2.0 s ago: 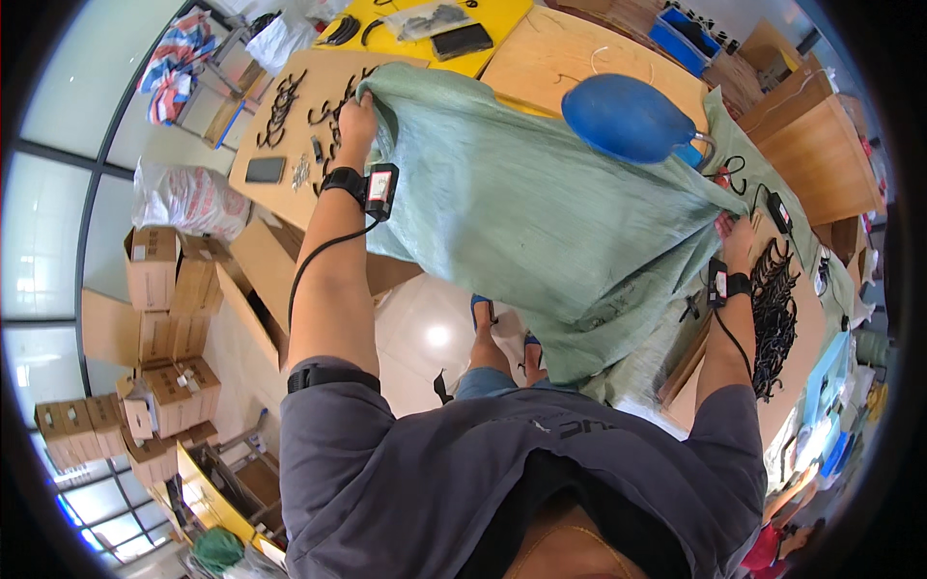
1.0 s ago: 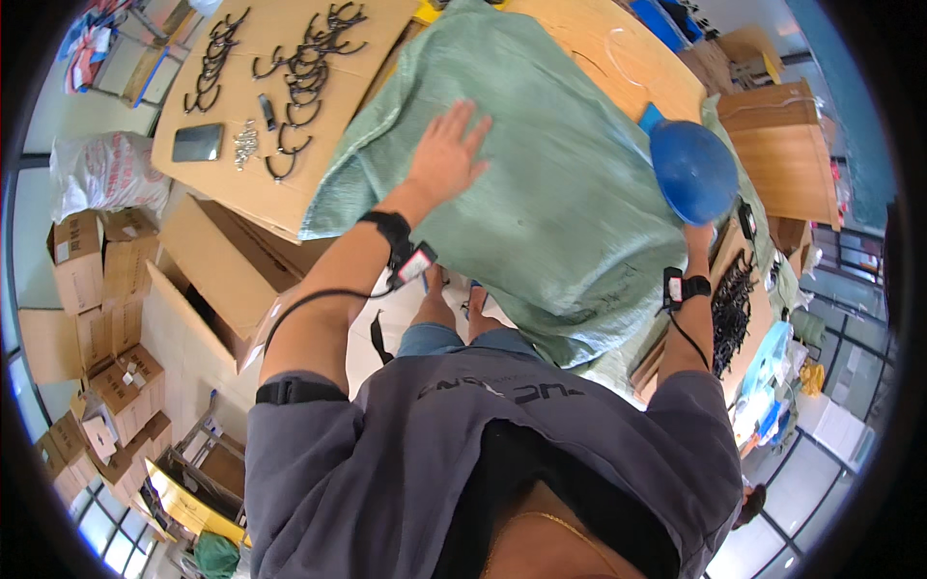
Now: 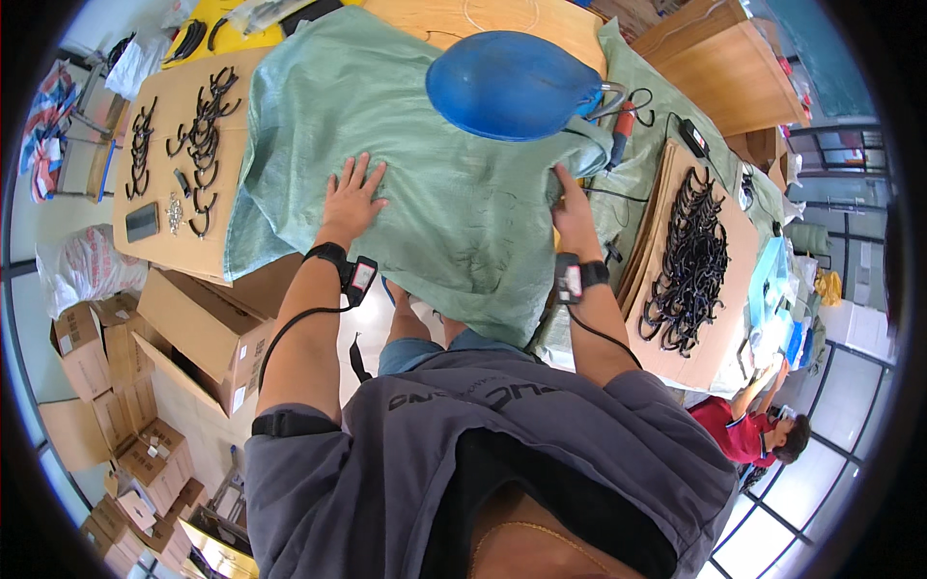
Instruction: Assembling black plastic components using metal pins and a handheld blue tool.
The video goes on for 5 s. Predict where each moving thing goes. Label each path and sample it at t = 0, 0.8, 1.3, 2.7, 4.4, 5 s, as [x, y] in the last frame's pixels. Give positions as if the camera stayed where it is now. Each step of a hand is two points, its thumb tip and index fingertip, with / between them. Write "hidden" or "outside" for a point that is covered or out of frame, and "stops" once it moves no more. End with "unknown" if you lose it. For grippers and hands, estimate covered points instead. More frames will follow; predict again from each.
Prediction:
green woven sack: [420, 174] [426, 188] [426, 181] [439, 185] [374, 200] [383, 254]
right hand: [553, 189]/[557, 156] [644, 112]/[651, 109] [582, 195]/[599, 198] [610, 191]/[580, 180] [344, 138]/[298, 119] [388, 189]/[385, 177]

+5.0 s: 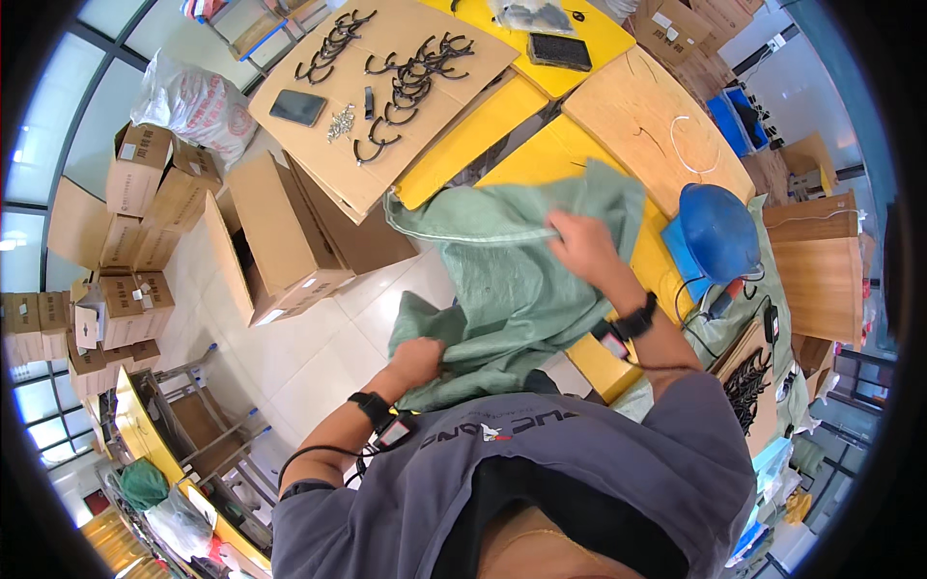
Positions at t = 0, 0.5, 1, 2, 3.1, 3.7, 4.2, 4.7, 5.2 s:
green woven sack: [507, 282] [486, 315] [524, 302] [543, 301] [589, 234] [578, 238] [565, 231] [569, 243] [578, 242]
left hand: [438, 362]/[438, 351] [373, 362]/[370, 357] [318, 375]/[329, 341] [406, 337]/[394, 332] [526, 194]/[532, 157] [505, 166]/[547, 139] [491, 260]/[480, 268] [403, 212]/[427, 225] [476, 246]/[484, 227]
right hand: [551, 235]/[554, 224] [625, 357]/[614, 347] [695, 331]/[683, 335] [535, 235]/[538, 207] [716, 168]/[732, 172] [552, 356]/[540, 326] [570, 365]/[553, 342] [599, 371]/[591, 369] [596, 361]/[595, 359]

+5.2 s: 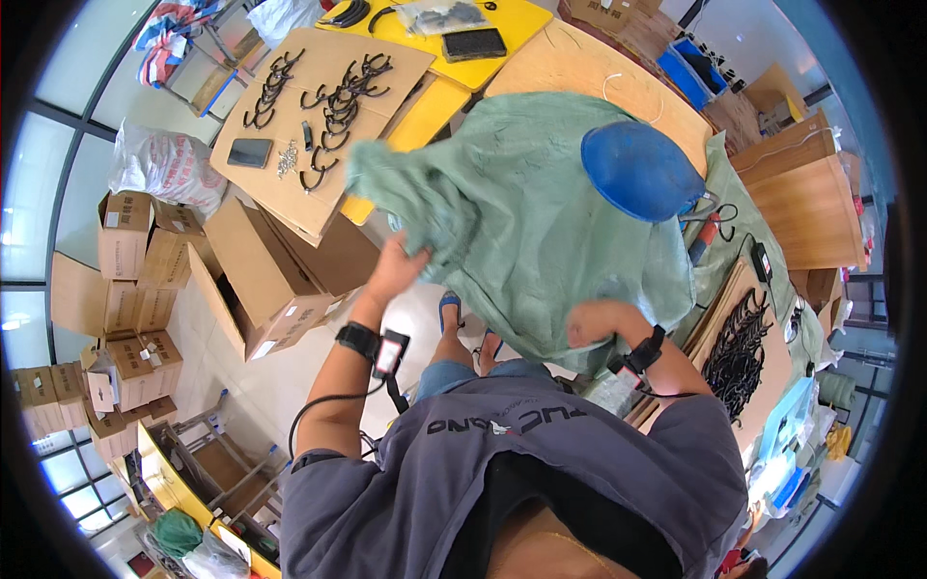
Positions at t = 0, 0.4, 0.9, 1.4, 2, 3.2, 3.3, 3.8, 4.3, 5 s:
green woven sack: [529, 224] [527, 240] [526, 230] [508, 188] [512, 194] [514, 215] [510, 216] [513, 210] [518, 218] [519, 224]
left hand: [426, 248]/[431, 229] [464, 316]/[463, 317] [458, 318]/[459, 317] [390, 234]/[385, 208] [358, 205]/[359, 207] [435, 266]/[452, 254] [432, 263]/[449, 251] [498, 312]/[523, 287] [499, 306]/[529, 308] [522, 351]/[532, 346]
right hand: [577, 340]/[576, 338] [480, 135]/[484, 120] [489, 151]/[491, 151] [581, 51]/[593, 41] [528, 285]/[527, 249] [583, 365]/[591, 346] [578, 370]/[582, 357] [665, 268]/[668, 269] [710, 242]/[716, 235] [703, 270]/[692, 262]

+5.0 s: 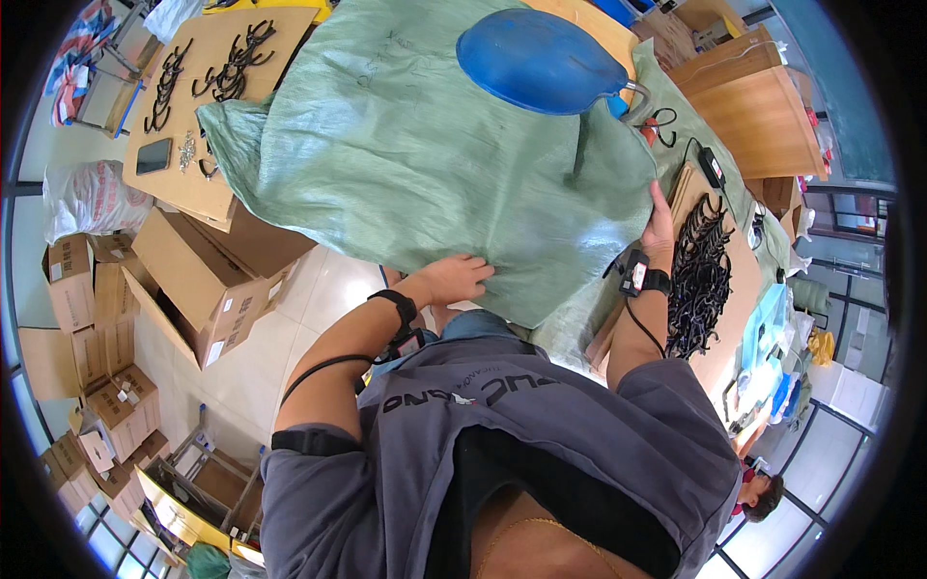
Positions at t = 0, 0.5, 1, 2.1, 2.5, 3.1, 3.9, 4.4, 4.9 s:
green woven sack: [435, 159] [422, 165] [426, 156] [433, 165] [423, 158] [430, 159] [427, 152] [438, 146] [423, 131]
blue gooseneck desk lamp: [543, 64] [543, 64] [543, 64] [543, 64] [543, 64] [543, 64] [543, 64] [543, 64] [551, 103]
left hand: [464, 293]/[475, 285] [475, 298]/[490, 292] [466, 283]/[484, 272] [462, 298]/[492, 284] [432, 234]/[439, 189] [436, 208]/[448, 170] [387, 247]/[412, 240] [395, 252]/[393, 252] [380, 248]/[377, 250]
right hand: [648, 179]/[635, 173] [598, 178]/[606, 182] [629, 200]/[611, 194] [609, 150]/[621, 149] [631, 146]/[642, 144] [489, 228]/[490, 184] [518, 300]/[507, 280] [512, 323]/[503, 314] [660, 159]/[658, 157]

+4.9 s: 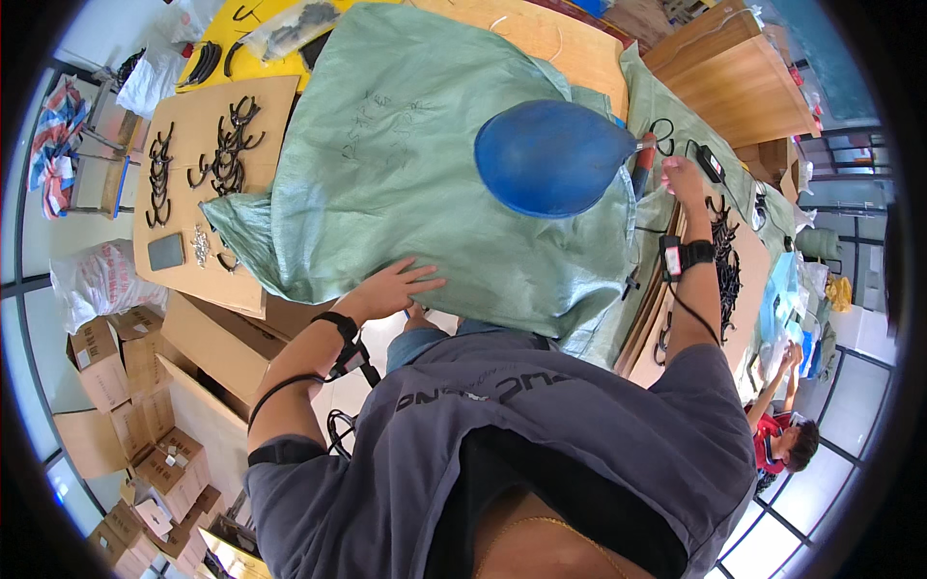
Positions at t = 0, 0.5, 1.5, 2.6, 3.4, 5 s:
green woven sack: [427, 181] [407, 192] [426, 148] [450, 158] [435, 152] [417, 159]
blue gooseneck desk lamp: [556, 158] [542, 172] [536, 188] [536, 188] [526, 202] [677, 45]
left hand: [409, 302]/[406, 303] [395, 309]/[396, 309] [478, 270]/[477, 238] [473, 275]/[475, 242] [477, 276]/[481, 242] [553, 159]/[546, 154]
right hand: [659, 167]/[656, 163] [630, 169]/[643, 141] [601, 98]/[597, 98] [601, 175]/[598, 158] [605, 159]/[605, 154] [671, 123]/[667, 134]

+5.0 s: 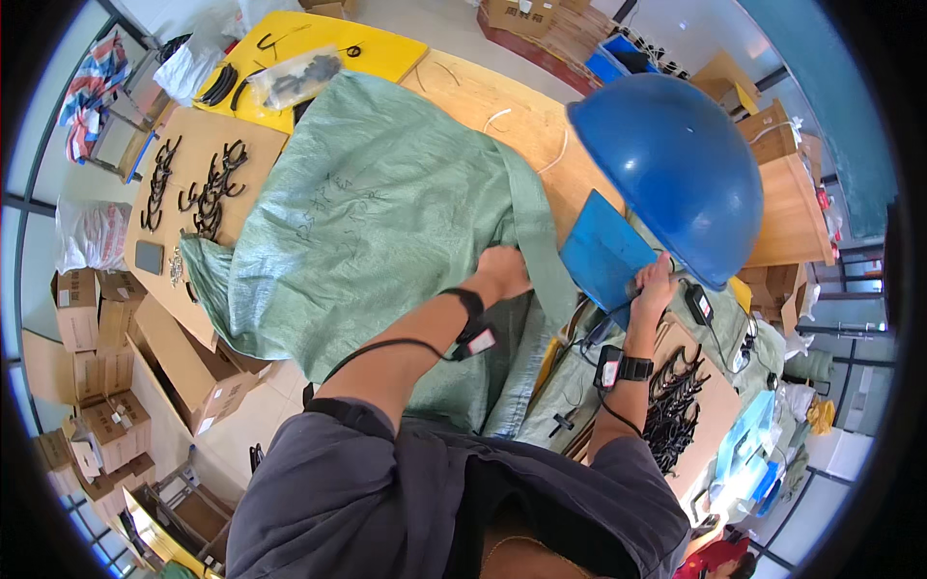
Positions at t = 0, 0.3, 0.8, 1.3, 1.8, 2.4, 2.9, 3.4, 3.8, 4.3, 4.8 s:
green woven sack: [391, 239] [386, 244] [385, 240] [386, 240] [380, 244] [365, 222] [387, 283] stops
blue gooseneck desk lamp: [663, 195] [691, 201] [686, 248] [672, 252] [578, 162] [526, 307] [534, 277] [558, 300] [528, 296] [555, 270] [555, 270]
left hand: [526, 271]/[520, 264] [558, 218]/[562, 231] [551, 251]/[551, 252] [577, 313]/[591, 290] [517, 226]/[528, 201] [534, 152]/[539, 142] [486, 156]/[500, 137] [408, 241]/[418, 218] [400, 313]/[413, 264] [381, 291]/[396, 240] [424, 367]/[445, 336]
right hand: [665, 253]/[657, 264] [669, 254]/[658, 279] [660, 256]/[652, 283] [646, 288]/[636, 291] [620, 253]/[621, 271] [603, 282]/[604, 280] [602, 271]/[597, 272] [606, 264]/[596, 268] [608, 261]/[626, 242] [522, 348]/[540, 323] [544, 305]/[554, 292]

